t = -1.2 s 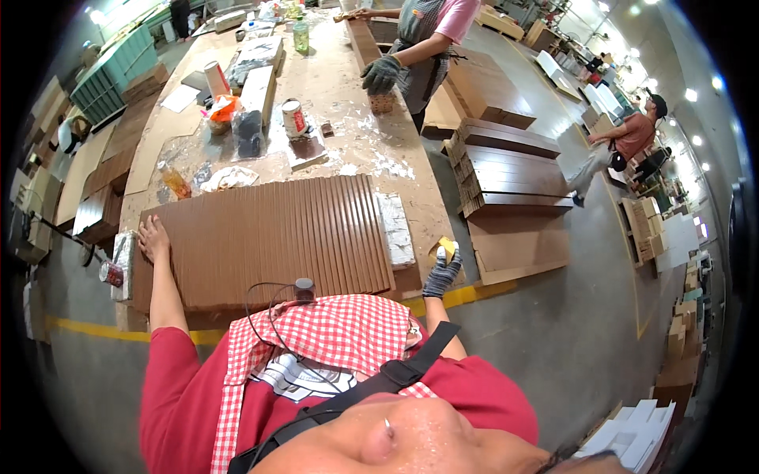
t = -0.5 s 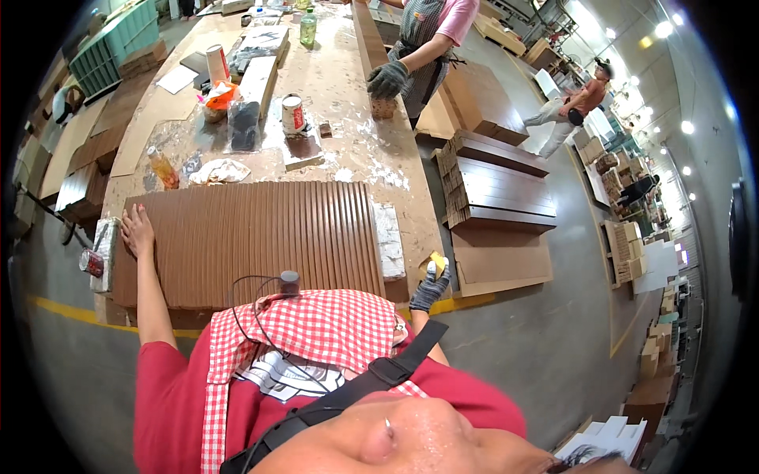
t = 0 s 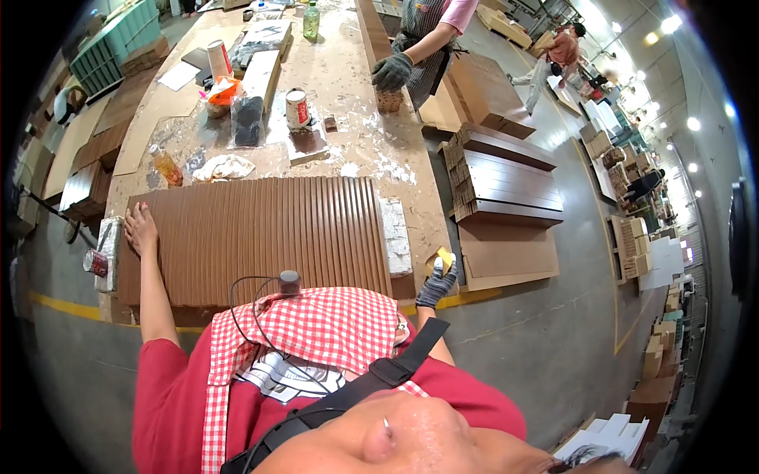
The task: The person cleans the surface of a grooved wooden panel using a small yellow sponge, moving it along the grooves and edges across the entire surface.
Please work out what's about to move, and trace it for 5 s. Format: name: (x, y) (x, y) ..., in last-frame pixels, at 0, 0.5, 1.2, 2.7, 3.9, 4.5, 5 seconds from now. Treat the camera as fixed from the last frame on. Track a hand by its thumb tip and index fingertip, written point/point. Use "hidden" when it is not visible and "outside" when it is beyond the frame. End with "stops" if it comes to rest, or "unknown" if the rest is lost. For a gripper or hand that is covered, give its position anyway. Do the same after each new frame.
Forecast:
small yellow sponge: (445, 257) (444, 256) (447, 254) (447, 252) (447, 252) (447, 251) (459, 244)
right hand: (439, 260)/(452, 257) (438, 259)/(451, 255) (443, 255)/(452, 250) (443, 254)/(454, 251) (441, 253)/(452, 251) (443, 251)/(453, 248) (451, 246)/(462, 245)

